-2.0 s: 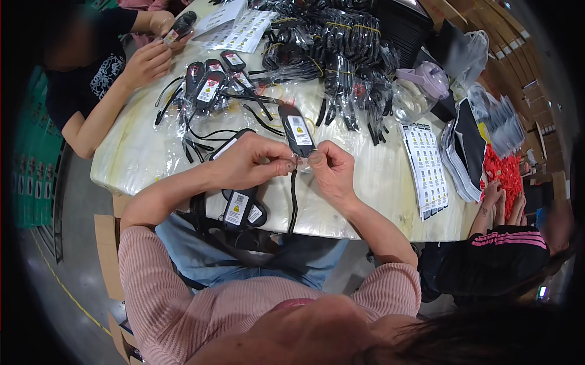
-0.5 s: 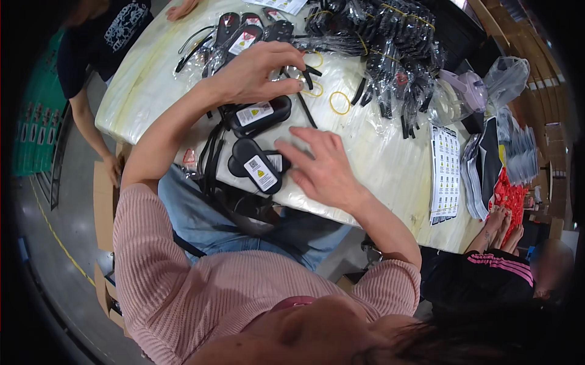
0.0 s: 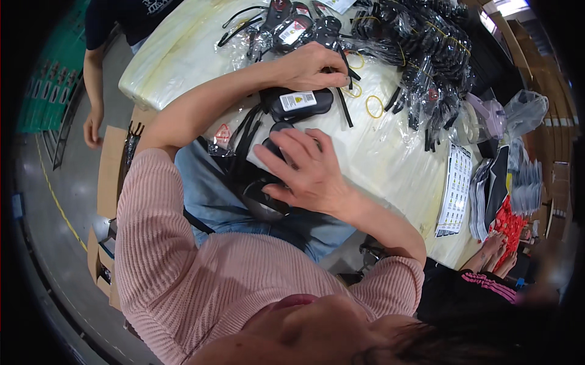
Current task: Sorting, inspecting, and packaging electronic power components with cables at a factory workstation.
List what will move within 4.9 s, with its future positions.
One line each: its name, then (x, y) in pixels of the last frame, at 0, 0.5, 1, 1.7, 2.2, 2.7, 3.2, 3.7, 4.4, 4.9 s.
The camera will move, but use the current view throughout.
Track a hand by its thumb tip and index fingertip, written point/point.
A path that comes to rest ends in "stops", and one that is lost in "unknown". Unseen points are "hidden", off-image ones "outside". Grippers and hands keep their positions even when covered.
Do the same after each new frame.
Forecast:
clear plastic bag with red mark: (222, 137) (231, 128) (349, 44) (367, 42) (363, 42) (361, 41) (365, 41) (361, 39) (354, 29) (371, 36)
left hand: (343, 83)/(341, 75) (326, 4)/(333, 18) (336, 30)/(343, 40) (321, 51)/(335, 40) (327, 37)/(326, 37) (327, 37)/(328, 36) (325, 44)/(330, 38) (327, 39)/(325, 33) (317, 23)/(323, 10) (330, 52)/(345, 37)
right hand: (274, 188)/(261, 151) (236, 154)/(226, 141) (377, 35)/(372, 34) (402, 41)/(400, 41) (402, 40)/(400, 42) (394, 39)/(390, 39) (399, 39)/(394, 40) unknown

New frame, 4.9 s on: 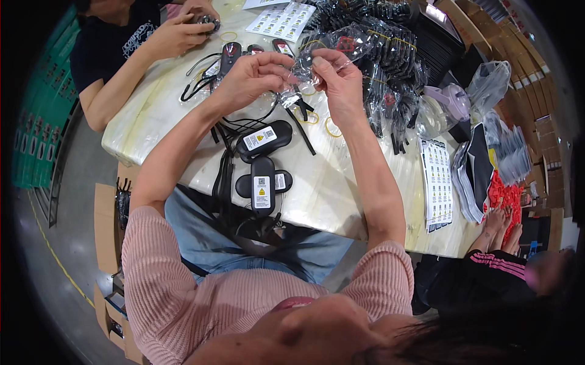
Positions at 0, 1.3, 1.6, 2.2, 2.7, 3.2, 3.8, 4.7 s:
clear plastic bag with red mark: (315, 60) (291, 53) (305, 52) (274, 38) (279, 33) (295, 37) (301, 76) (228, 67)
black oval corded device with white label: (263, 137) (262, 141) (266, 112) (276, 92) (284, 89) (299, 81) (308, 90) (227, 71)
left hand: (281, 85)/(293, 67) (269, 53)/(274, 53) (279, 66)/(282, 66) (267, 53)/(267, 54) (275, 62)/(276, 55) (280, 76)/(286, 61) (304, 112)/(308, 103) (236, 35)/(241, 38)
right hand: (318, 59)/(315, 55) (278, 147)/(274, 126) (282, 127)/(280, 104) (277, 80)/(277, 79) (277, 88)/(295, 70) (292, 73)/(317, 52) (336, 56)/(335, 52) (285, 114)/(289, 103)

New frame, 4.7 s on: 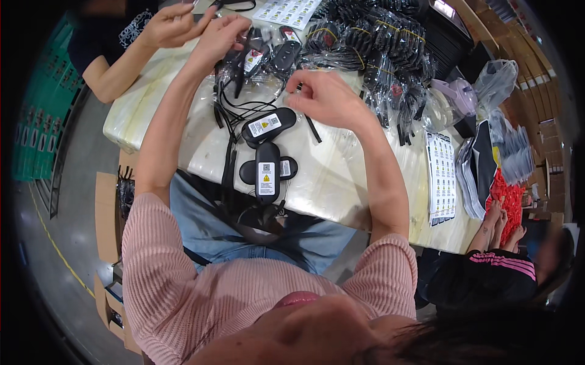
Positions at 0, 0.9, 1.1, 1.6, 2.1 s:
left hand: (243, 21)/(248, 24) (276, 69)/(276, 46) stops
right hand: (292, 100)/(296, 89) (281, 129)/(289, 110) (277, 121)/(291, 107) (272, 125)/(287, 118) (280, 112)/(284, 110)

